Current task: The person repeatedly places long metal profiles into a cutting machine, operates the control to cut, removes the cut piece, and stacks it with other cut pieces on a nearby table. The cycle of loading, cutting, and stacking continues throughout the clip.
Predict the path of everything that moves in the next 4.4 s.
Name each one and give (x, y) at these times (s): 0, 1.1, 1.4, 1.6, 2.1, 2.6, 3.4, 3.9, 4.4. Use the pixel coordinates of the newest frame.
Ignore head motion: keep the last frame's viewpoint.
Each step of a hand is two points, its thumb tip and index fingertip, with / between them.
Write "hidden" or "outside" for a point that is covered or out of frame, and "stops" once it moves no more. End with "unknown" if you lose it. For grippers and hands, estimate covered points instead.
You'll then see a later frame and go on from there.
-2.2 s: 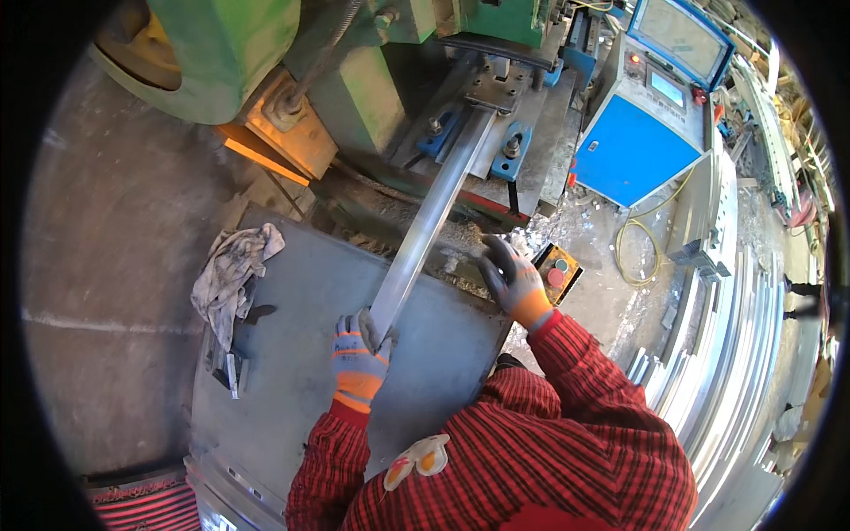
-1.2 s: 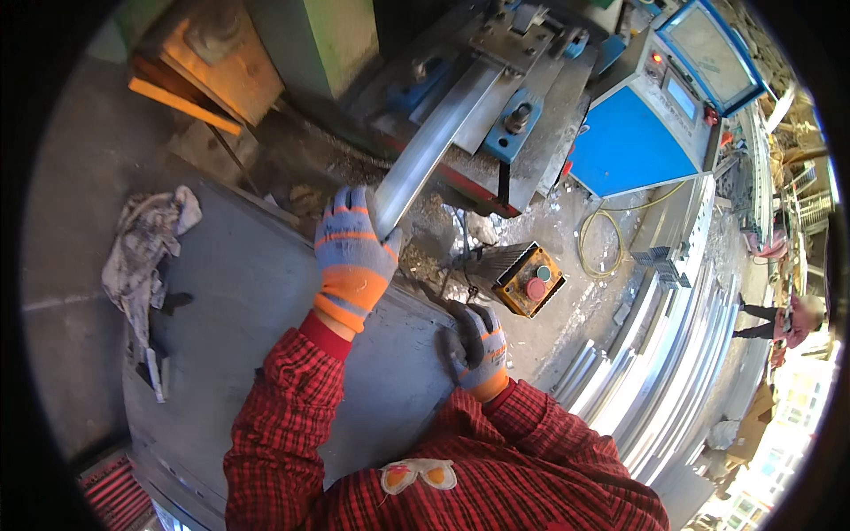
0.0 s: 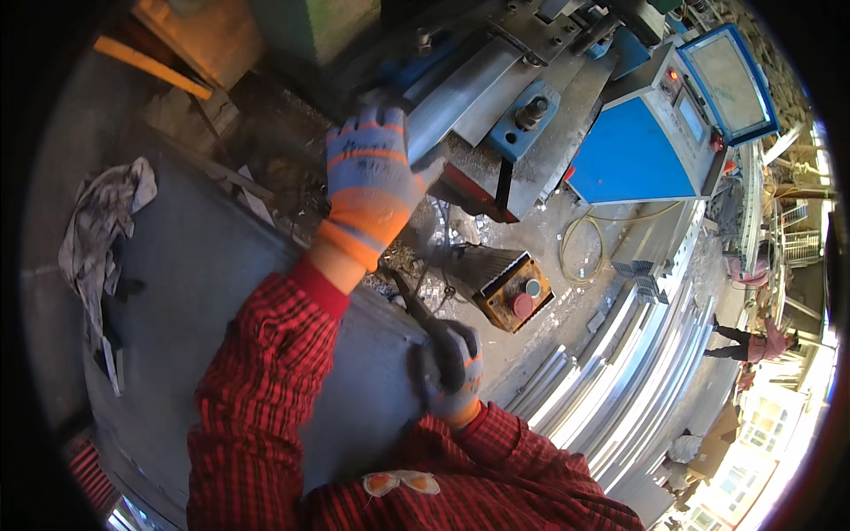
left hand: (433, 165)/(392, 118) (416, 403)/(425, 360) (416, 403)/(424, 362) (417, 402)/(421, 356) (409, 409)/(424, 374) (405, 429)/(416, 403) (404, 420)/(419, 400) (414, 424)/(423, 403) (412, 418)/(421, 397)
right hand: (420, 352)/(432, 320) (368, 352)/(387, 305) (366, 358)/(380, 301) (377, 355)/(383, 304) (545, 283)/(552, 273) (501, 256)/(509, 250) (418, 296)/(415, 279) (524, 257)/(532, 250) (509, 247)/(521, 246)

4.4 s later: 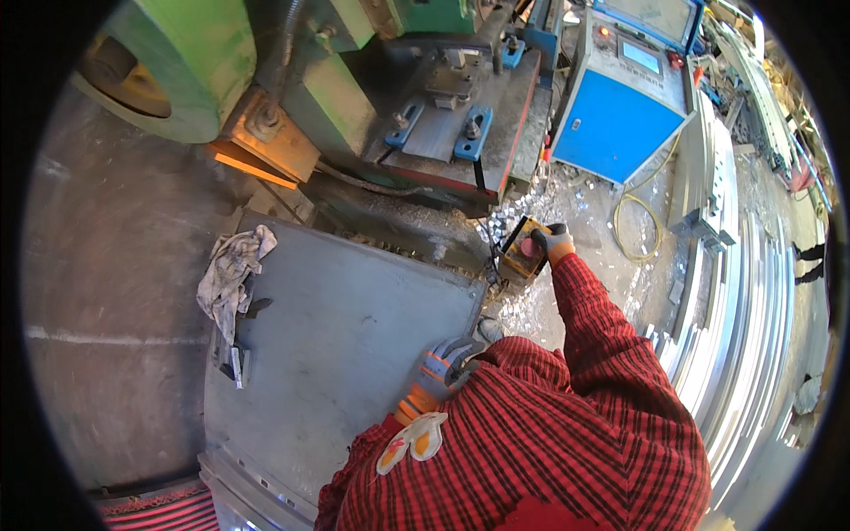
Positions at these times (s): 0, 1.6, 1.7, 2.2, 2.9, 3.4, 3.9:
right hand: (530, 231)/(544, 229) (458, 270)/(455, 265) stops

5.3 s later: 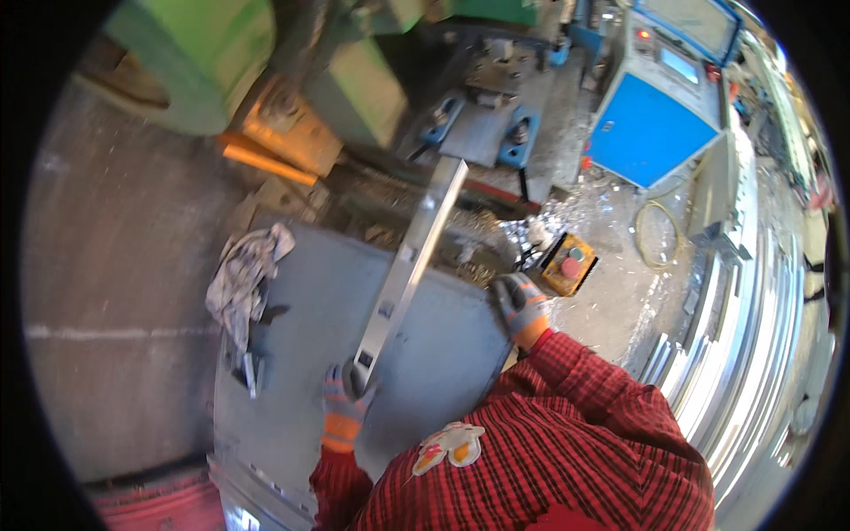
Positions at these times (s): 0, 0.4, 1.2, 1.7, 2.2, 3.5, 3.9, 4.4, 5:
silver square metal tube (first): (405, 269) (341, 406) (301, 530) (274, 506) stops
left hand: (379, 380)/(348, 357) (392, 450)/(380, 426) (357, 514)/(342, 526) outside outside outside outside outside/(315, 529) (310, 523)/(299, 522)
right hand: (500, 289)/(500, 281) (512, 268)/(506, 264) (425, 318)/(416, 305) (432, 311)/(423, 306) (431, 313)/(420, 308) (426, 312)/(415, 312) (439, 321)/(425, 315) (432, 342)/(415, 330) (427, 348)/(410, 336)

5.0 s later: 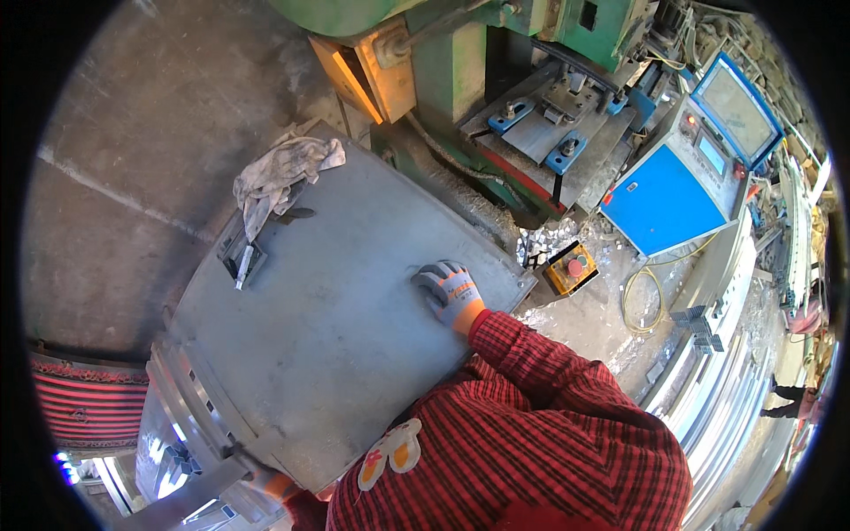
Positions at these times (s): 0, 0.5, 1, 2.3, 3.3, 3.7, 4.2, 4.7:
silver square metal tube (second): (179, 504) (164, 435) (381, 302) (477, 172) (478, 180) stops
left hand: (236, 453)/(224, 450) (238, 443)/(232, 437) (353, 410)/(325, 389) (400, 267)/(387, 240) (404, 272)/(394, 250) (406, 273)/(395, 246) (413, 272)/(398, 250) (412, 278)/(398, 264)
right hand: (428, 300)/(416, 283) (426, 297)/(416, 282) (392, 338)/(383, 330) (481, 262)/(491, 238) (481, 264)/(487, 246) stops

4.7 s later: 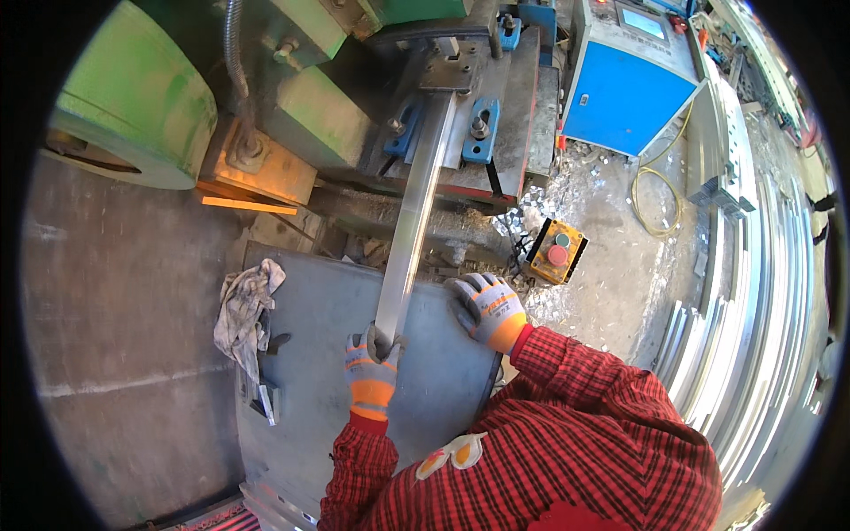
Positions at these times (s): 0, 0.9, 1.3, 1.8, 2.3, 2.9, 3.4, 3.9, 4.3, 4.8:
silver square metal tube (second): (414, 210) (416, 209) (410, 209) (416, 192) (419, 179) (427, 158) (434, 140) (435, 120) (439, 110) (437, 111)
left hand: (401, 346)/(382, 338) (397, 345)/(367, 324) (393, 348)/(366, 326) (403, 306)/(373, 282) (395, 299)/(375, 276) (401, 259)/(379, 234) (409, 235)/(391, 215) (424, 182)/(400, 170) (431, 161)/(403, 145) (406, 189)/(378, 175)
right hand: (458, 307)/(456, 282) (457, 304)/(455, 279) (402, 244)/(398, 209) (400, 177)/(401, 166) (474, 301)/(472, 283) (471, 301)/(469, 282) (469, 304)/(467, 283) (468, 305)/(466, 286) (466, 311)/(464, 289) (454, 307)/(455, 279)

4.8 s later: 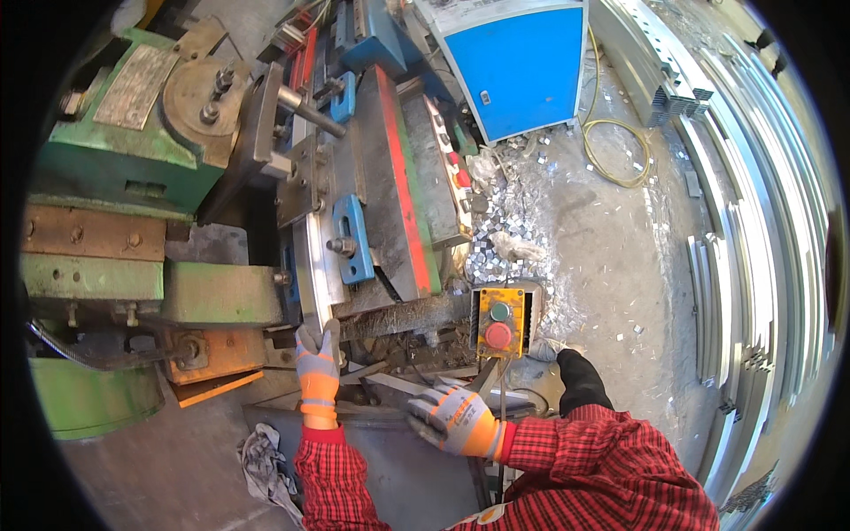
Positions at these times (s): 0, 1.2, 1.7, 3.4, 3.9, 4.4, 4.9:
silver square metal tube (second): (309, 242) (310, 255) (305, 268) stops
left hand: (329, 330)/(303, 323) (330, 337)/(301, 335) (410, 428)/(380, 408) (506, 488)/(491, 465) (504, 489)/(491, 465) (507, 483)/(493, 459) (506, 482)/(489, 459)
right hand: (418, 429)/(407, 402) (426, 429)/(416, 405) (466, 373)/(460, 354) (436, 369)/(426, 361) (515, 264)/(527, 250) (521, 254)/(537, 234) (422, 405)/(421, 381)

